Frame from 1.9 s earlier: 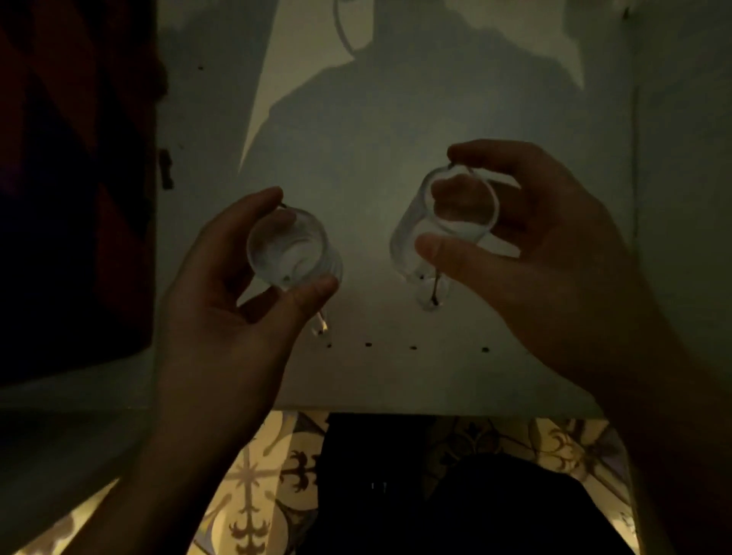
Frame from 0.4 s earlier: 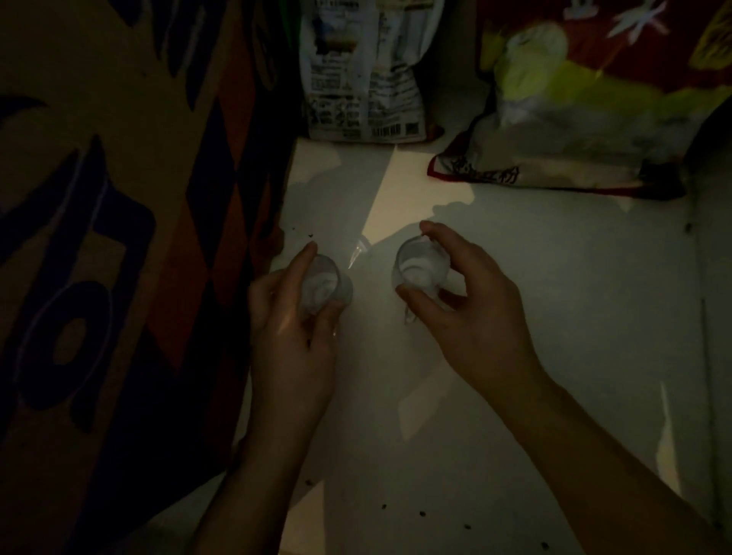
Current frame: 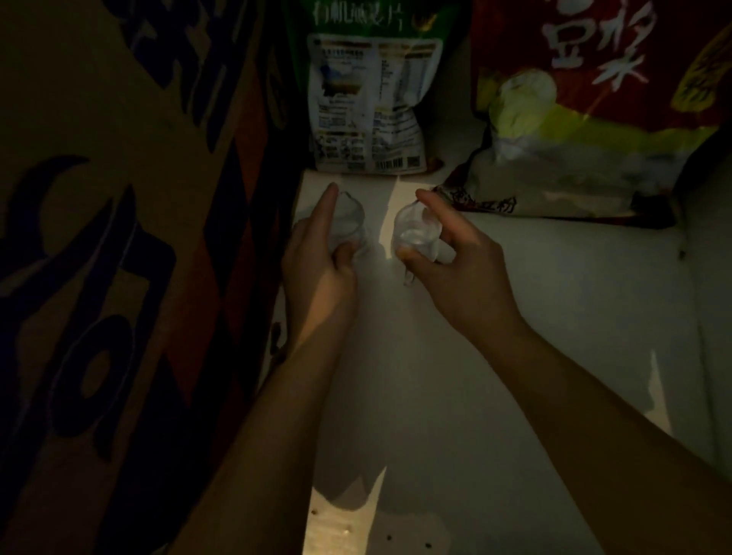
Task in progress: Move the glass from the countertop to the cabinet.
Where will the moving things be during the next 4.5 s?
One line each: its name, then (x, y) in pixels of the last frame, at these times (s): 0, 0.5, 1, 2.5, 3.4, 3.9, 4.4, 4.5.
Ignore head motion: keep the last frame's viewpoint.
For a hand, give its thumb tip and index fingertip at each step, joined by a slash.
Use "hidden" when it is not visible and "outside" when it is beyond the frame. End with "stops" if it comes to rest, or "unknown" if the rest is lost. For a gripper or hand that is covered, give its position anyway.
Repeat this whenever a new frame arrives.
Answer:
small clear glass with handle: (347, 224) (346, 205) (348, 191) hidden hidden hidden hidden hidden
small clear glass with handle: (416, 233) (413, 198) (407, 190) hidden hidden hidden hidden hidden
left hand: (344, 243)/(327, 185) (342, 219)/(325, 169) (347, 199)/(327, 150) outside/(452, 521) outside unknown
right hand: (404, 250)/(422, 194) (397, 211)/(422, 158) (394, 202)/(415, 148) outside/(549, 522) outside unknown

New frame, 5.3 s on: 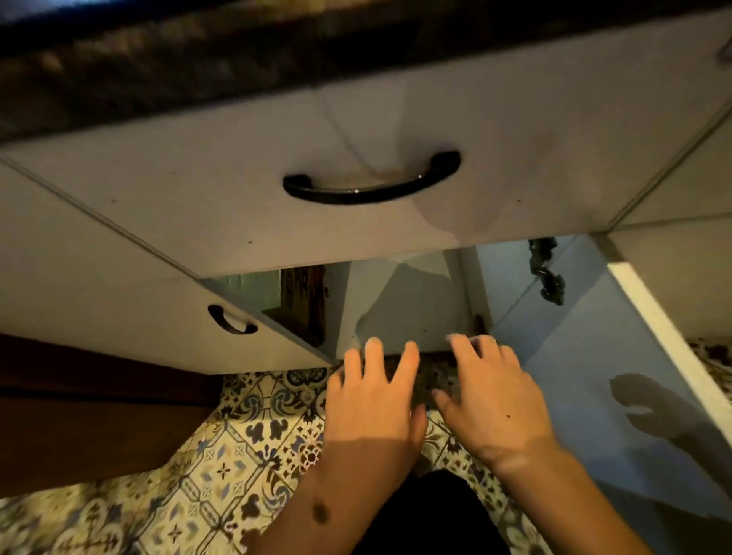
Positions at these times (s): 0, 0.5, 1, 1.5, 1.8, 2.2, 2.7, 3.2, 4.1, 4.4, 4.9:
left hand: (423, 402)/(408, 336) (470, 479)/(428, 331) unknown
right hand: (427, 381)/(445, 329) (466, 459)/(486, 345) unknown

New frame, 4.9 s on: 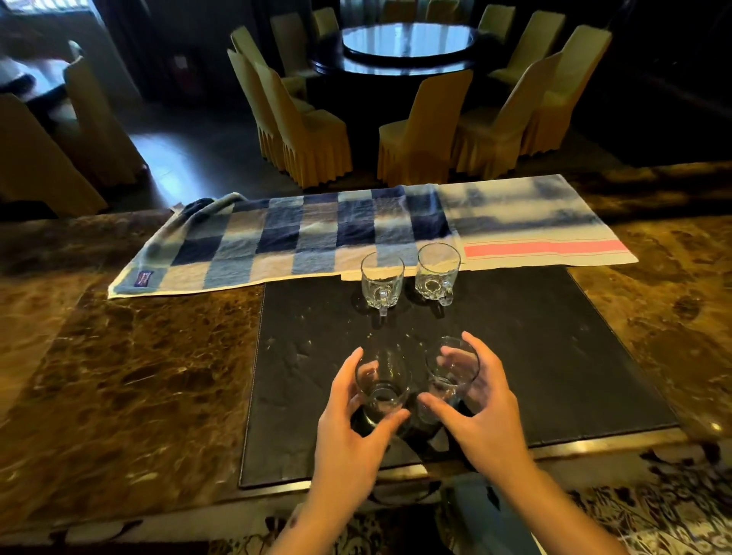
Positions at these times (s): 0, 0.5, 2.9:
tall clear glass tumbler: (384, 383) (367, 505) outside
tall clear glass tumbler: (448, 375) (432, 497) outside
left hand: (404, 414)/(364, 349) outside/(346, 464) outside/(398, 549)
right hand: (420, 399)/(456, 333) (392, 543)/(442, 445) outside/(440, 529)

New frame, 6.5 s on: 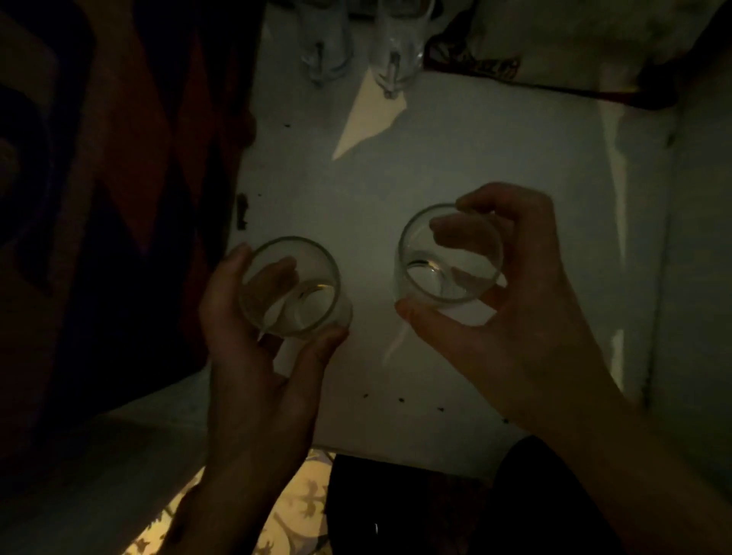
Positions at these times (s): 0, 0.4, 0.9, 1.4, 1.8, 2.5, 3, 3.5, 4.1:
tall clear glass tumbler: (297, 292) (259, 267) (275, 148) (279, 81) (288, 94) (297, 100) (294, 101) (294, 108) (294, 108)
tall clear glass tumbler: (444, 261) (400, 258) (398, 139) (400, 113) (395, 114) (389, 120) (388, 122) (381, 123) (381, 123)
left hand: (329, 321)/(239, 247) (295, 293)/(205, 223) (306, 189)/(232, 98) (298, 128)/(235, 26) (308, 130)/(250, 28) (314, 148)/(256, 45) (307, 147)/(255, 46) (394, 254)/(359, 182) (432, 330)/(430, 219)
right hand: (399, 316)/(469, 211) (367, 300)/(403, 205) (357, 177)/(399, 73) (360, 138)/(410, 41) (357, 145)/(403, 42) (356, 148)/(406, 49) (355, 154)/(406, 53) (469, 273)/(515, 192) (464, 340)/(510, 221)

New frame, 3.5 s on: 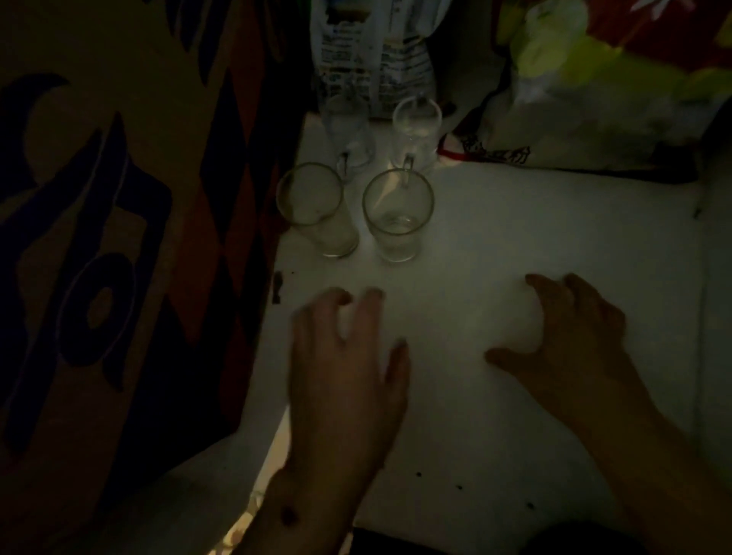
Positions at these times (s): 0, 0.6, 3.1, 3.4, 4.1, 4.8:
left hand: (405, 337)/(372, 276) (451, 403)/(445, 294) unknown
right hand: (486, 348)/(530, 269) (483, 415)/(526, 297) unknown

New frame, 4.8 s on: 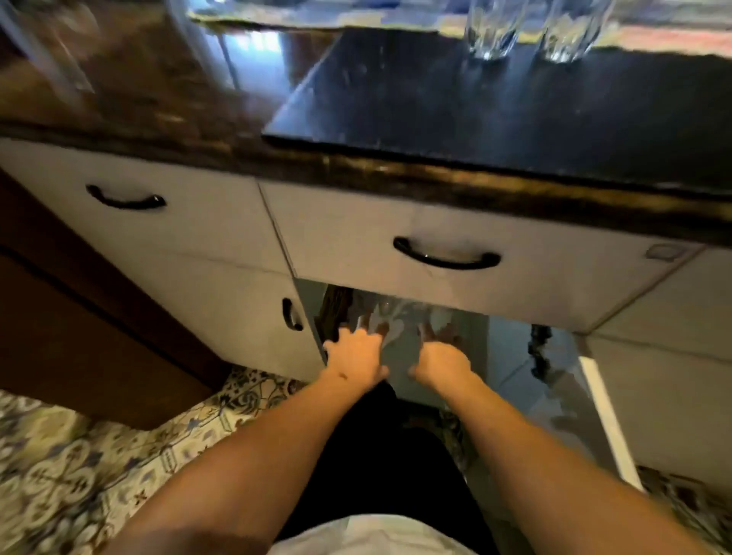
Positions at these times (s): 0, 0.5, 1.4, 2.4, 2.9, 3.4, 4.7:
wide clear glass mug: (493, 27) (493, 27) (493, 27) (493, 27) (494, 24) (493, 35) (472, 106)
wide clear glass mug: (571, 30) (571, 30) (571, 30) (571, 30) (581, 14) (578, 26) (583, 96)
left hand: (388, 365)/(382, 327) (439, 400)/(424, 291) (719, 54)/outside outside outside outside (523, 66)/outside
right hand: (405, 358)/(418, 327) (527, 389)/(531, 290) (704, 129)/outside outside outside outside (559, 38)/outside

